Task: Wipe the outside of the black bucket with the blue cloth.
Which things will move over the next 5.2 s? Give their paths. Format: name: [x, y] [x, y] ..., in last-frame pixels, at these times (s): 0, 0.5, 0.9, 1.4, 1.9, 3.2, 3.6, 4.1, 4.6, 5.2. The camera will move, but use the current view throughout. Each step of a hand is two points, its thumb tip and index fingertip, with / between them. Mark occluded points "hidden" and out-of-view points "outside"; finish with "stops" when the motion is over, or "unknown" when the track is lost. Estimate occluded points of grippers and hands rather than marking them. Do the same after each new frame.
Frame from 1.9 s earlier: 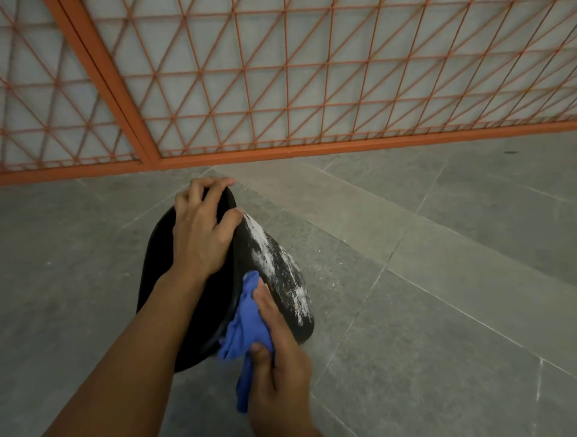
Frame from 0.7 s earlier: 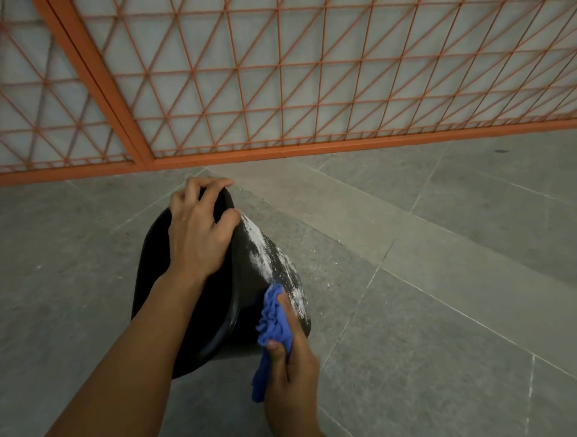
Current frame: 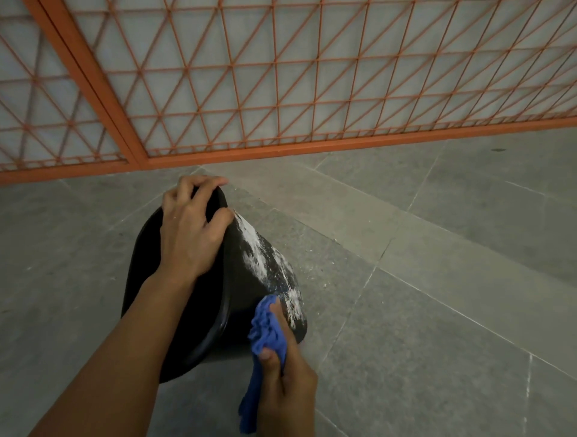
blue cloth: [266, 341] [286, 334] [276, 335] [298, 330] [293, 316] [294, 327] [301, 320] [308, 330] [286, 334] [252, 294]
left hand: [226, 209]/[223, 176] [227, 208]/[224, 177] [223, 208]/[221, 176] [223, 209]/[222, 178] [231, 206]/[217, 165] [225, 208]/[217, 165] [212, 210]/[208, 168] [205, 212]/[205, 169] [223, 212]/[221, 175] [238, 211]/[235, 176]
right hand: [249, 340]/[271, 302] [283, 330]/[291, 302] [273, 326]/[286, 301] [296, 320]/[302, 305] [291, 314]/[293, 299] [295, 313]/[292, 313] [301, 308]/[296, 312] [310, 315]/[304, 323] [276, 325]/[294, 301] [241, 292]/[247, 257]

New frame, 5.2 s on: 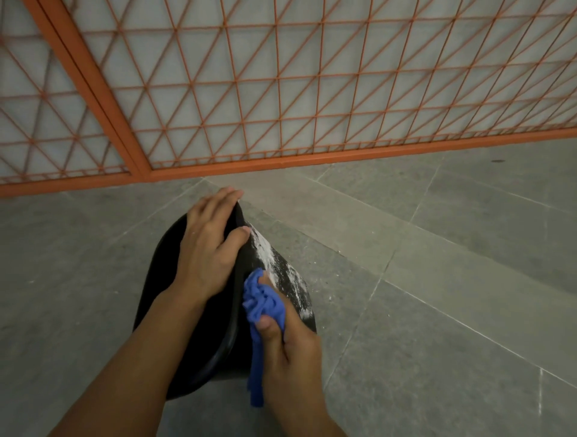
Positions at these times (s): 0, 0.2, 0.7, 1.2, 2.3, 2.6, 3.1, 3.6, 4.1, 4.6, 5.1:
blue cloth: [261, 312] [259, 299] [258, 298] [260, 327] [281, 307] [276, 299] [266, 310] [279, 315] [290, 313] [274, 344] [284, 328]
left hand: [246, 227]/[242, 191] [245, 224]/[241, 187] [242, 222]/[240, 187] [246, 227]/[245, 190] [239, 228]/[238, 193] [241, 227]/[241, 193] [236, 228]/[239, 193] [239, 229]/[240, 191] [241, 228]/[241, 191] [227, 232]/[233, 193] [222, 233]/[228, 194]
right hand: [251, 310]/[256, 273] [252, 300]/[250, 265] [249, 301]/[259, 262] [249, 330]/[256, 285] [276, 306]/[282, 278] [271, 295]/[270, 272] [264, 311]/[268, 275] [275, 313]/[275, 287] [288, 314]/[286, 291] [260, 345]/[280, 297] [277, 331]/[288, 296]

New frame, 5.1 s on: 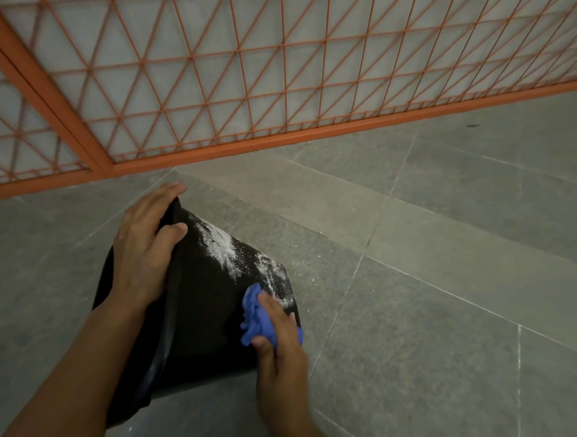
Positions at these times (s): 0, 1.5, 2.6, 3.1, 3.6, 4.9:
blue cloth: [260, 320] [281, 317] [279, 306] [273, 302] [269, 289] [242, 287]
left hand: [181, 226]/[186, 182] [189, 223]/[193, 180] [195, 220]/[197, 179] [200, 220]/[204, 179] [195, 219]/[199, 180] [205, 216]/[192, 177]
right hand: [252, 324]/[262, 286] [282, 305]/[283, 288] [280, 296]/[278, 280] [273, 292]/[272, 277] [268, 283]/[265, 266] [228, 301]/[238, 255]

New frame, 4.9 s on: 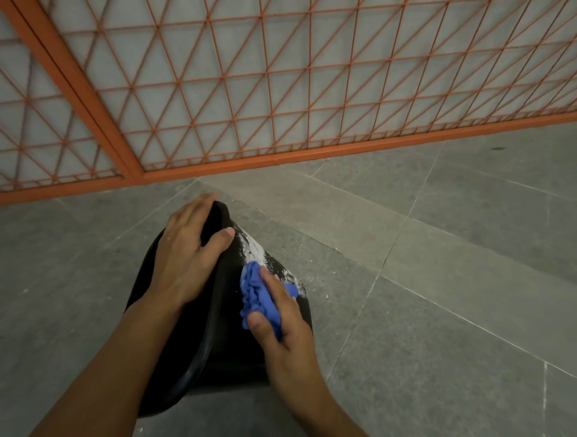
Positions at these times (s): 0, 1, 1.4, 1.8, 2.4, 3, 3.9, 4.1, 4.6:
blue cloth: [260, 299] [266, 300] [305, 276] [264, 289] [269, 278] [242, 308] [248, 283] [245, 295] [246, 287]
left hand: [229, 228]/[219, 190] [218, 227]/[213, 193] [221, 227]/[215, 192] [218, 226]/[211, 194] [233, 229]/[227, 192] [223, 229]/[220, 194] [225, 224]/[222, 191] [227, 227]/[225, 193] [223, 222]/[222, 190]
right hand: [247, 312]/[257, 267] [261, 329]/[276, 276] [319, 284]/[302, 255] [264, 311]/[243, 281] [261, 289]/[260, 258] [239, 307]/[237, 269] [252, 299]/[243, 266] [247, 316]/[239, 282] [250, 306]/[236, 274]

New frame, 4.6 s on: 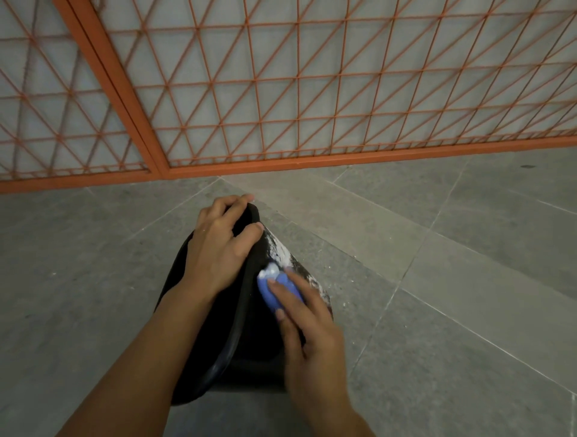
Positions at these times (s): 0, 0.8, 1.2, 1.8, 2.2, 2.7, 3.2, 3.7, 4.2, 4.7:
blue cloth: [277, 287] [285, 268] [290, 265] [282, 260] [277, 286] [291, 274] [283, 271] [300, 294] [309, 284] [321, 300]
right hand: [279, 307]/[268, 274] [291, 285]/[281, 254] [293, 277]/[284, 250] [287, 278]/[279, 244] [273, 295]/[268, 261] [284, 288]/[282, 256] [287, 282]/[282, 255] [295, 304]/[290, 277] [311, 294]/[304, 273] [320, 310]/[316, 288]

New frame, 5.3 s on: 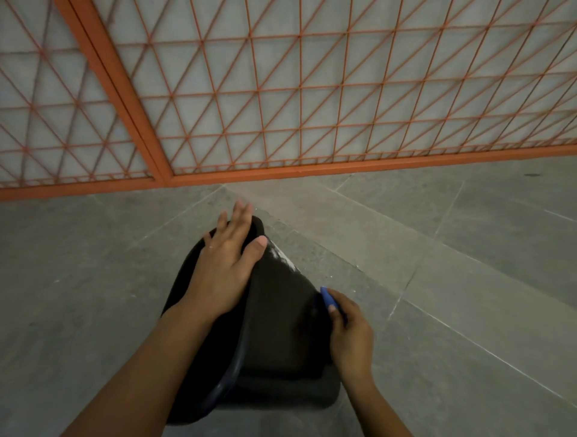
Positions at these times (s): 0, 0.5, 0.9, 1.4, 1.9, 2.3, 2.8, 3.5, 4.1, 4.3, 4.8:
blue cloth: [330, 301] [340, 324] [324, 317] [333, 303] [299, 260] [296, 259] [300, 262] [313, 282] [315, 287] [335, 305] [346, 339]
left hand: [260, 238]/[249, 196] [296, 242]/[285, 198] [268, 238]/[261, 195] [261, 237]/[256, 199] [279, 239]/[277, 201] [280, 242]/[280, 203] [265, 239]/[265, 203] [256, 237]/[258, 205] [255, 236]/[258, 204] [256, 238]/[258, 205] [265, 243]/[267, 204]
right hand: [329, 305]/[322, 287] [338, 328]/[334, 310] [326, 325]/[319, 306] [335, 304]/[324, 291] [297, 270]/[286, 243] [295, 265]/[284, 240] [304, 266]/[294, 247] [317, 283]/[305, 268] [322, 291]/[312, 279] [338, 305]/[329, 295] [356, 317]/[342, 314]

